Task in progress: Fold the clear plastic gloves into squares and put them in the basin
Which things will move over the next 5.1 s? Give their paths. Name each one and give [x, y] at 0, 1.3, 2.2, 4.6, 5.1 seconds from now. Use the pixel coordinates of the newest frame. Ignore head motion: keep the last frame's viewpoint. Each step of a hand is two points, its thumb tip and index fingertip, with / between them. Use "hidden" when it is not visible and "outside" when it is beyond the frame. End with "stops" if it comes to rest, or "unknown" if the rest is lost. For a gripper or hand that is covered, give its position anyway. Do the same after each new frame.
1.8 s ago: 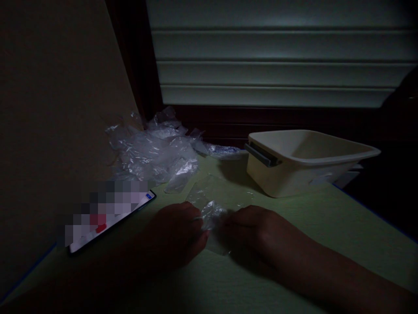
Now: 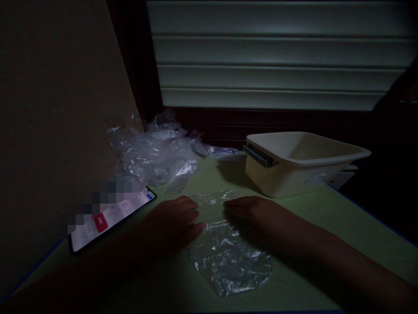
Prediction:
clear plastic glove: [226, 244] [219, 233] [221, 235] [222, 230] [223, 229]
left hand: [199, 225]/[197, 225] [193, 190]/[190, 196] [189, 203]/[190, 193] [177, 215]/[190, 218] [175, 212]/[189, 217]
right hand: [238, 220]/[227, 224] [236, 187]/[240, 189] [233, 197]/[239, 198] [245, 213]/[228, 202] [237, 196]/[235, 200]

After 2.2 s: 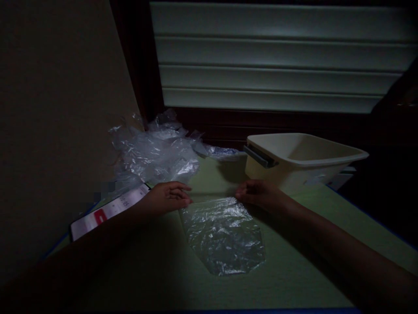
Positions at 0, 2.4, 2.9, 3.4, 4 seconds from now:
clear plastic glove: [222, 234] [223, 229] [223, 229] [224, 217] [223, 218]
left hand: [190, 202]/[191, 193] [177, 214]/[191, 217] [176, 211]/[190, 216] [197, 207]/[193, 184] [195, 204]/[191, 208]
right hand: [233, 197]/[239, 198] [246, 212]/[228, 202] [237, 196]/[235, 200] [246, 189]/[243, 189] [238, 196]/[236, 185]

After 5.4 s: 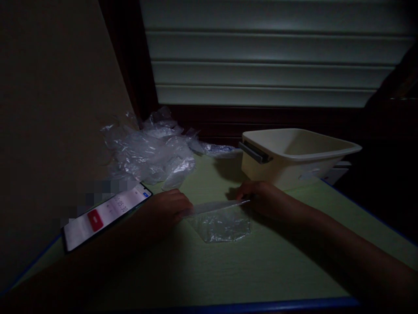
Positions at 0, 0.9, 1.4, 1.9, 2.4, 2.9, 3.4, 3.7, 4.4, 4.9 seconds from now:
clear plastic glove: [220, 221] [215, 216] [213, 211] [219, 215] [218, 216] [217, 214] [214, 212] [215, 214] [217, 219] [208, 218]
left hand: [188, 208]/[190, 217] [181, 214]/[194, 219] [181, 220]/[193, 222] [178, 217]/[192, 221] [179, 214]/[191, 221] [195, 212]/[196, 194] [193, 207]/[192, 196] [192, 215]/[192, 204] [188, 214]/[191, 220] [189, 217]/[191, 224]
right hand: [245, 203]/[236, 206] [217, 257]/[206, 212] [195, 254]/[193, 205] [243, 238]/[233, 202] [233, 203]/[231, 202] [230, 201]/[236, 204] [236, 211]/[235, 202] [237, 210]/[239, 208] [242, 211]/[241, 213] [224, 256]/[208, 216]

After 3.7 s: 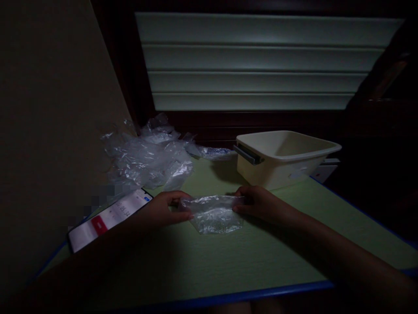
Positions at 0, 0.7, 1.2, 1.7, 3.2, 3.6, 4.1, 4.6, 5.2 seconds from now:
clear plastic glove: [214, 214] [216, 218] [208, 218] [217, 216] [220, 217] [216, 209] [214, 217] [213, 214] [211, 205]
left hand: [192, 216]/[192, 206] [189, 215]/[192, 220] [190, 218]/[192, 224] [187, 224]/[200, 227] [177, 236]/[199, 233] [180, 236]/[200, 235] [191, 230]/[209, 224] [201, 231]/[212, 228] [206, 221]/[209, 223]
right hand: [235, 209]/[236, 207] [239, 210]/[238, 212] [224, 251]/[208, 215] [221, 281]/[205, 225] [241, 238]/[241, 207] [237, 231]/[223, 214] [228, 215]/[213, 211] [228, 222]/[217, 224] [223, 224]/[218, 221]

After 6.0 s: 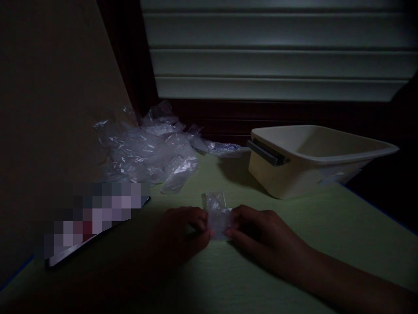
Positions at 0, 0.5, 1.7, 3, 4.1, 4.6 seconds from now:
clear plastic glove: [218, 217] [218, 224] [222, 224] [219, 221] [214, 235] [213, 237]
left hand: [210, 229]/[208, 231] [209, 232]/[213, 209] [209, 233]/[220, 220] [203, 225]/[212, 223] [201, 220]/[189, 233] [209, 222]/[204, 223]
right hand: [228, 233]/[231, 237] [228, 244]/[223, 222] [233, 239]/[226, 241] [236, 237]/[220, 226] [227, 243]/[223, 246] [228, 233]/[233, 223]

